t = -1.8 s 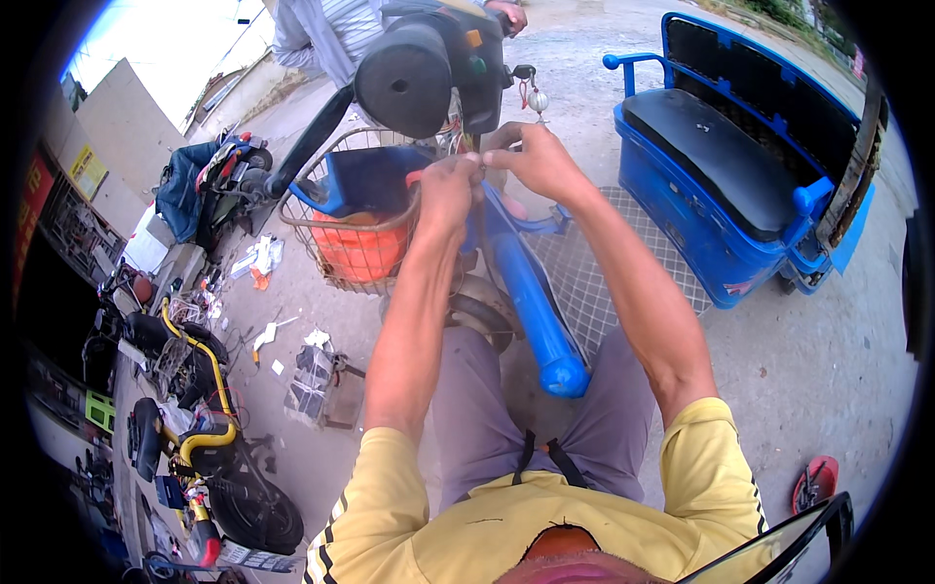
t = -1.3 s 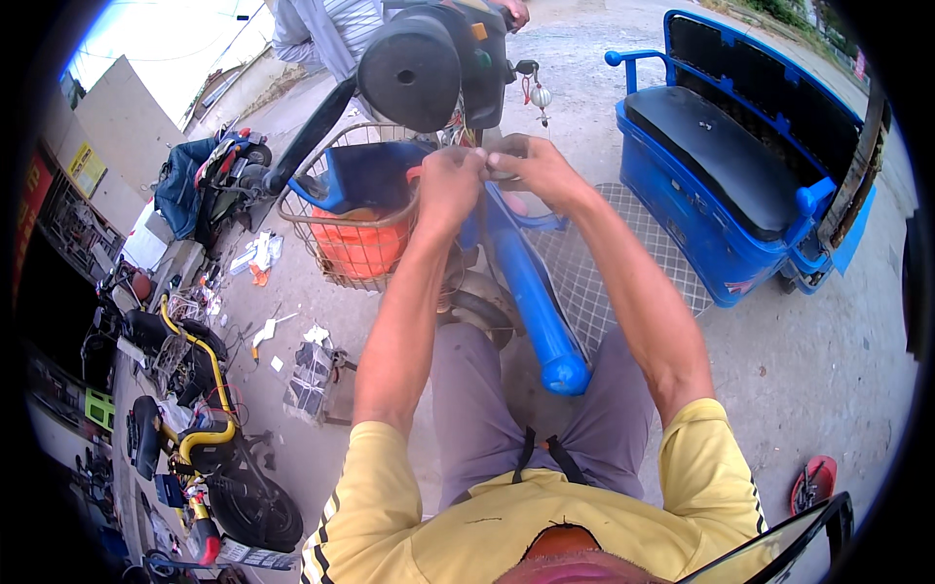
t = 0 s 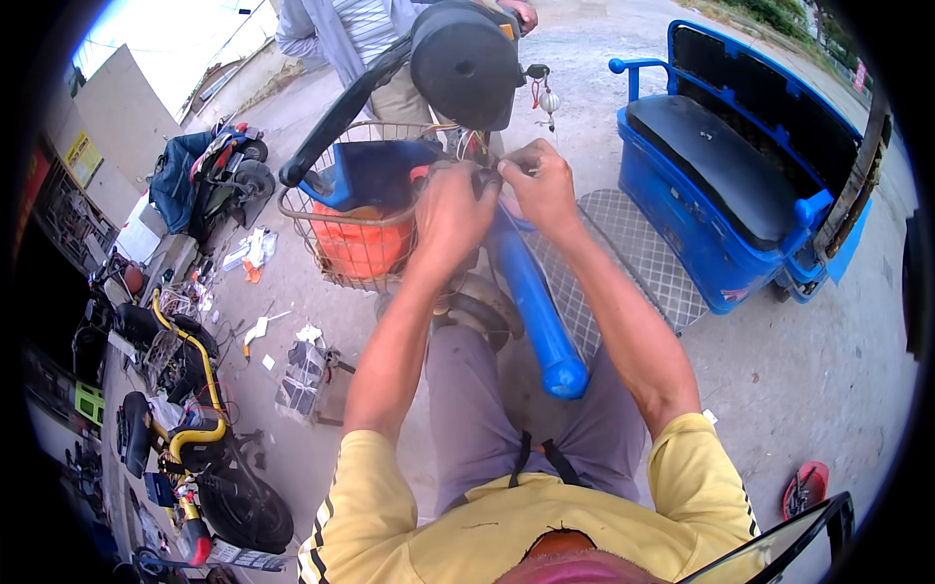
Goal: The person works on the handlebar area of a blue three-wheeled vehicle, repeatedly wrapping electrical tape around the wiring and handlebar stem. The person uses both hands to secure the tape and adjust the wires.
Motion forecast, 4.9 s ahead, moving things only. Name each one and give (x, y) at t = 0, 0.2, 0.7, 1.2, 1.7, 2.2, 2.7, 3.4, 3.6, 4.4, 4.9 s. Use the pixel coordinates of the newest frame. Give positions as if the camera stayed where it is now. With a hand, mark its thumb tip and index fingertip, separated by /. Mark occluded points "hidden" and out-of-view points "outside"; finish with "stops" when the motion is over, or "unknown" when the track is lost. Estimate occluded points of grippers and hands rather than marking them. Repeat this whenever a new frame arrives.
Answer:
black electrical tape roll: (481, 175) (477, 166) (511, 141) (515, 137) (508, 166) (495, 177) (503, 166) (506, 176) (509, 171) (493, 190) (512, 150)
multicolored wire bundle with black sleeve: (473, 149) (473, 146) (474, 129) hidden hidden hidden hidden hidden hidden hidden hidden
left hand: (491, 186)/(473, 171) (485, 171)/(464, 158) (512, 153)/(493, 138) (489, 161)/(489, 148) (486, 155)/(489, 144) (477, 175)/(500, 146) (478, 167)/(496, 129) (487, 164)/(491, 156) (489, 162)/(486, 154) (477, 173)/(492, 159) (485, 164)/(495, 135)
right hand: (502, 165)/(505, 163) (497, 168)/(499, 163) (514, 151)/(507, 126) (517, 138)/(510, 125) (502, 168)/(503, 157) (498, 177)/(495, 192) (505, 155)/(503, 130) (501, 179)/(500, 193) (509, 164)/(510, 158) (493, 173)/(488, 200) (503, 136)/(507, 134)

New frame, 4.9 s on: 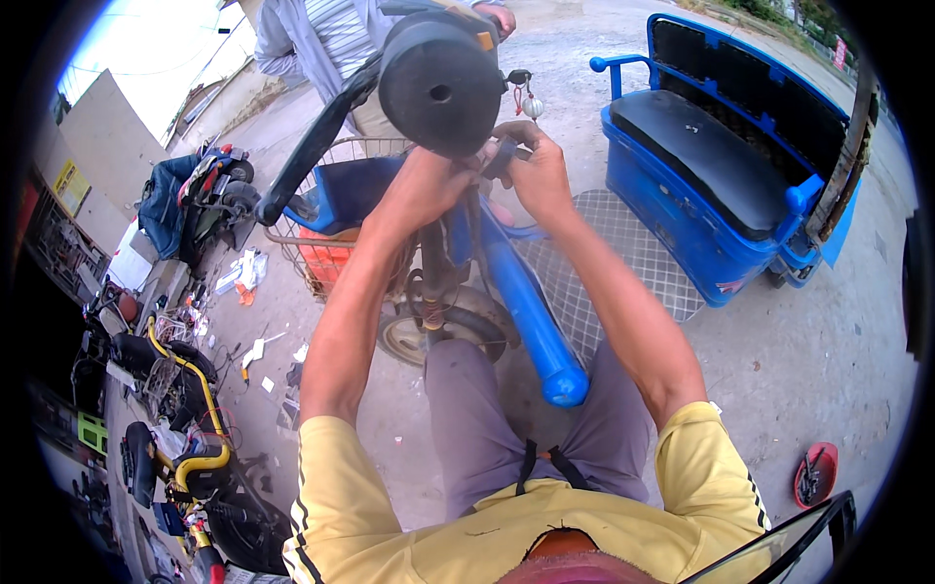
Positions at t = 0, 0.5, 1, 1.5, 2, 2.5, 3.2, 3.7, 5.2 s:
black electrical tape roll: (500, 158) (492, 181) (496, 186) (476, 181) (464, 189) (498, 158) (489, 172) (483, 170) (499, 177)
left hand: (473, 174)/(481, 144) (477, 175)/(483, 165) (477, 177)/(474, 165) (483, 183)/(473, 166) (471, 195)/(445, 191) (483, 176)/(484, 162) (468, 172)/(472, 161) (471, 176)/(458, 158) (483, 179)/(487, 157)
right hand: (489, 145)/(493, 141) (487, 181)/(485, 201) (503, 173)/(505, 161) (493, 178)/(497, 174) (486, 181)/(488, 183) (487, 184)/(481, 185) (493, 169)/(498, 164) (489, 173)/(495, 164) (489, 177)/(490, 182)

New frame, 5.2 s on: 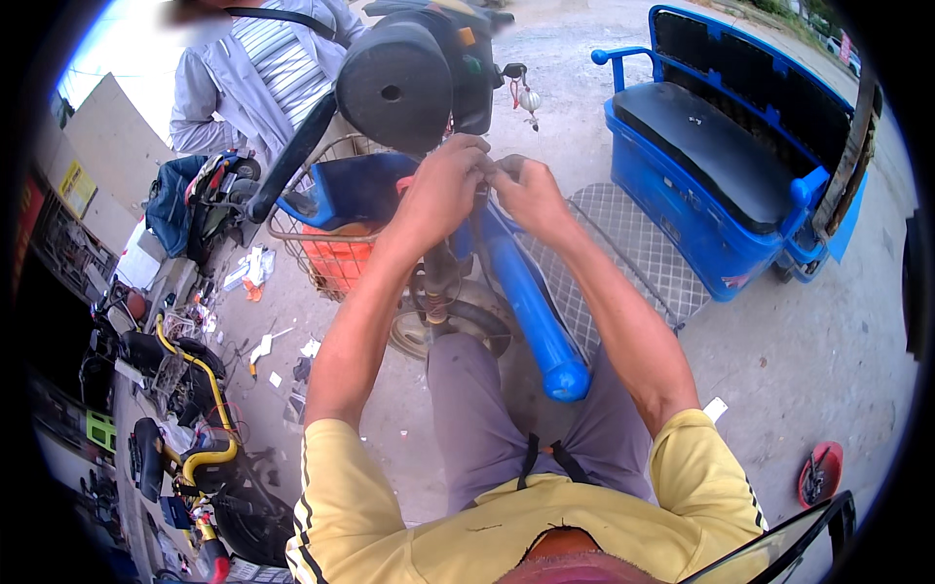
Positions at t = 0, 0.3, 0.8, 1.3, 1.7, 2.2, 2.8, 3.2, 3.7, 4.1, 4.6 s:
black electrical tape roll: (498, 171) (488, 180) (482, 188) (487, 189) (474, 176) (485, 144) (493, 172) (504, 171) (487, 182) (492, 184) (506, 166)
left hand: (481, 173)/(485, 151) (474, 171)/(478, 158) (467, 165)/(472, 155) (477, 181)/(464, 153) (477, 190)/(454, 174) (472, 141)/(457, 129) (468, 172)/(476, 159) (476, 158)/(474, 150) (468, 172)/(484, 158) (467, 178)/(480, 164) (481, 171)/(472, 162)
right hand: (488, 171)/(490, 176) (488, 173)/(494, 170) (489, 168)/(487, 160) (491, 161)/(494, 158) (496, 161)/(499, 158) (489, 170)/(493, 169) (484, 172)/(489, 168) (481, 182)/(489, 161) (482, 184)/(483, 167) (504, 172)/(514, 152) (496, 161)/(508, 149)

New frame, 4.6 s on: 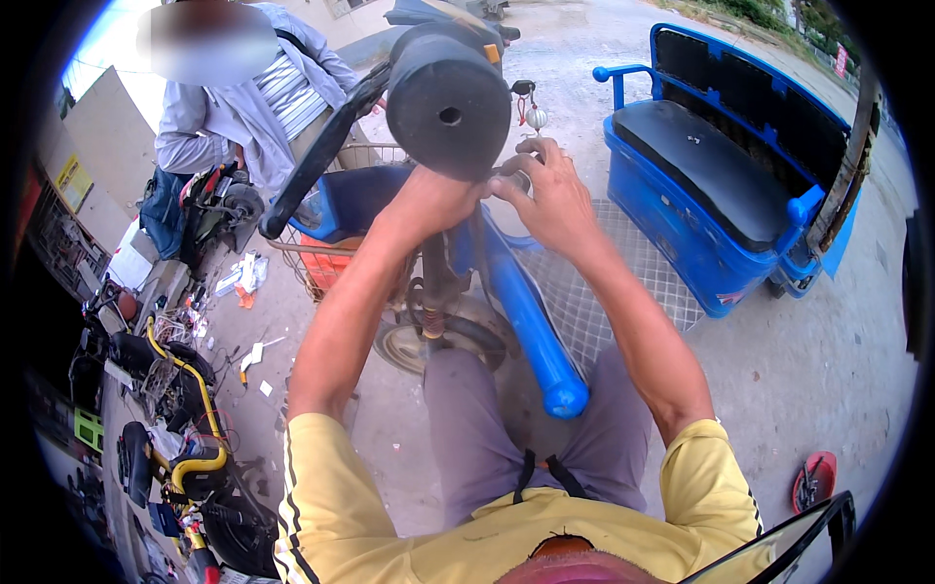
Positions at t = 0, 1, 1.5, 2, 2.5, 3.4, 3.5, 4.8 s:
black electrical tape roll: (511, 181) (491, 198) (572, 273) hidden hidden hidden hidden (585, 311)
multicolored wire bundle with black sleeve: hidden (472, 153) (460, 143) (445, 151) (449, 151) stops
left hand: (486, 186)/(477, 176) (480, 188)/(478, 181) (486, 182)/(490, 176) (469, 182)/(474, 171) (471, 182)/(476, 169) (477, 191)/(482, 179) (477, 190)/(478, 180) (465, 204)/(475, 174)
right hand: (502, 176)/(513, 165) (490, 176)/(487, 202) (570, 274)/(572, 277) (580, 321)/(576, 318) (510, 197)/(507, 193) (492, 188)/(494, 188) (494, 187)/(496, 187) unknown

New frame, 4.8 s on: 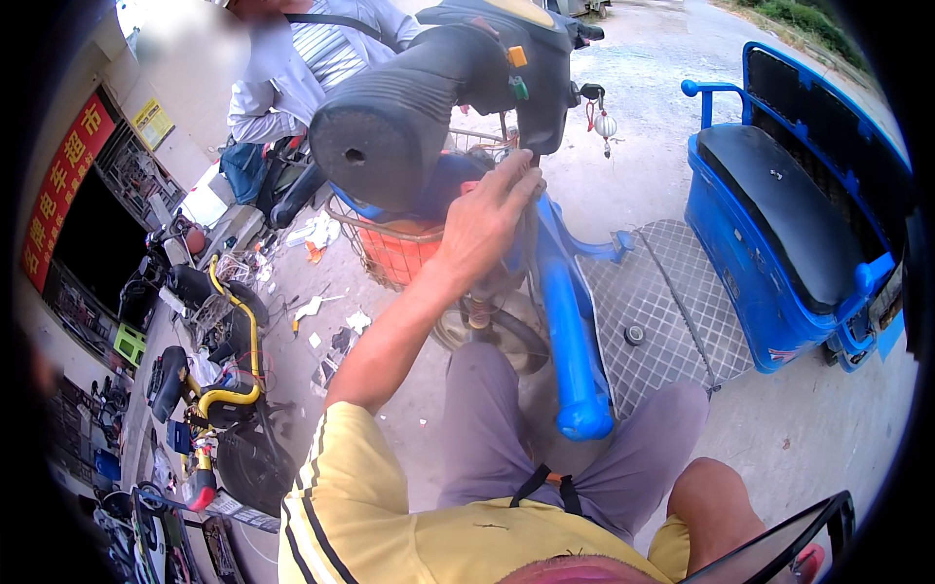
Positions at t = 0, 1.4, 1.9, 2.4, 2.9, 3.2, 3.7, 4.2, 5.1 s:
multicolored wire bundle with black sleeve: (514, 149) (538, 175) (545, 181) (538, 185) (541, 187) (550, 184) (559, 184) (543, 213) (524, 178)
left hand: (520, 205)/(532, 176) (547, 230)/(542, 215) (549, 244)/(545, 224) (545, 239)/(539, 216) (567, 256)/(553, 228) (569, 243)/(562, 227) (598, 264)/(560, 220) (553, 256)/(547, 229) (520, 197)/(515, 185)

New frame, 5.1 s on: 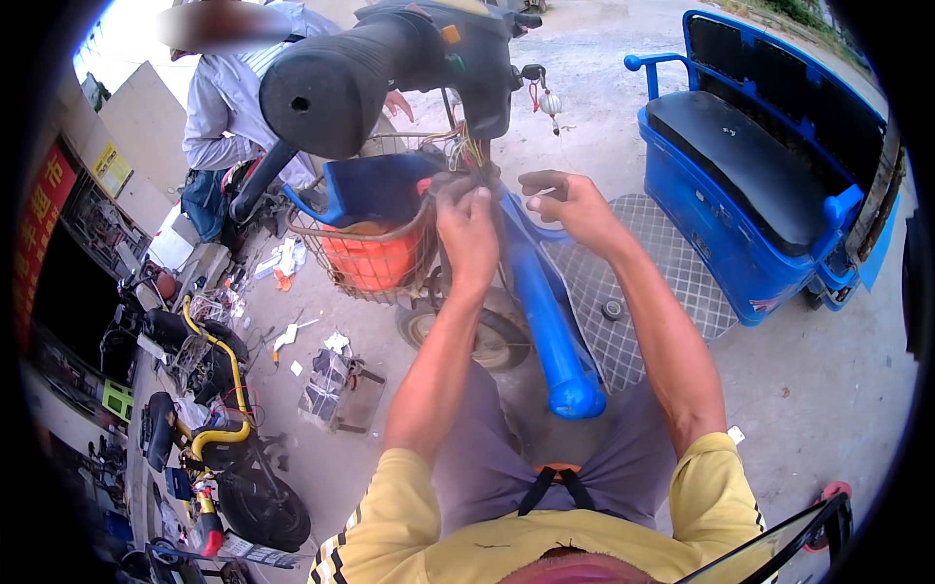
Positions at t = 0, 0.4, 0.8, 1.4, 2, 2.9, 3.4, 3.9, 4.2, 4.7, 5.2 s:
black electrical tape roll: (612, 310) (612, 310) (604, 311) (600, 274) (592, 216) (549, 204) (541, 214) (542, 214) (541, 219) (541, 216) (547, 226)
left hand: (475, 187)/(469, 176) (480, 172)/(476, 158) (470, 173)/(464, 168) (479, 172)/(463, 168) (482, 179)/(463, 166) (526, 232)/(528, 211) (520, 240)/(516, 224) (516, 241)/(519, 228) (514, 246)/(513, 233) (513, 246)/(515, 235) (515, 257)/(509, 250)
right hand: (531, 203)/(521, 184) (597, 267)/(596, 260) (611, 313)/(608, 305) (604, 314)/(607, 308) (574, 222)/(574, 220) (541, 239)/(550, 221) (542, 245)/(545, 228) (543, 243)/(545, 229) (541, 249)/(544, 232) (540, 248)/(543, 232) (539, 246)/(538, 222)

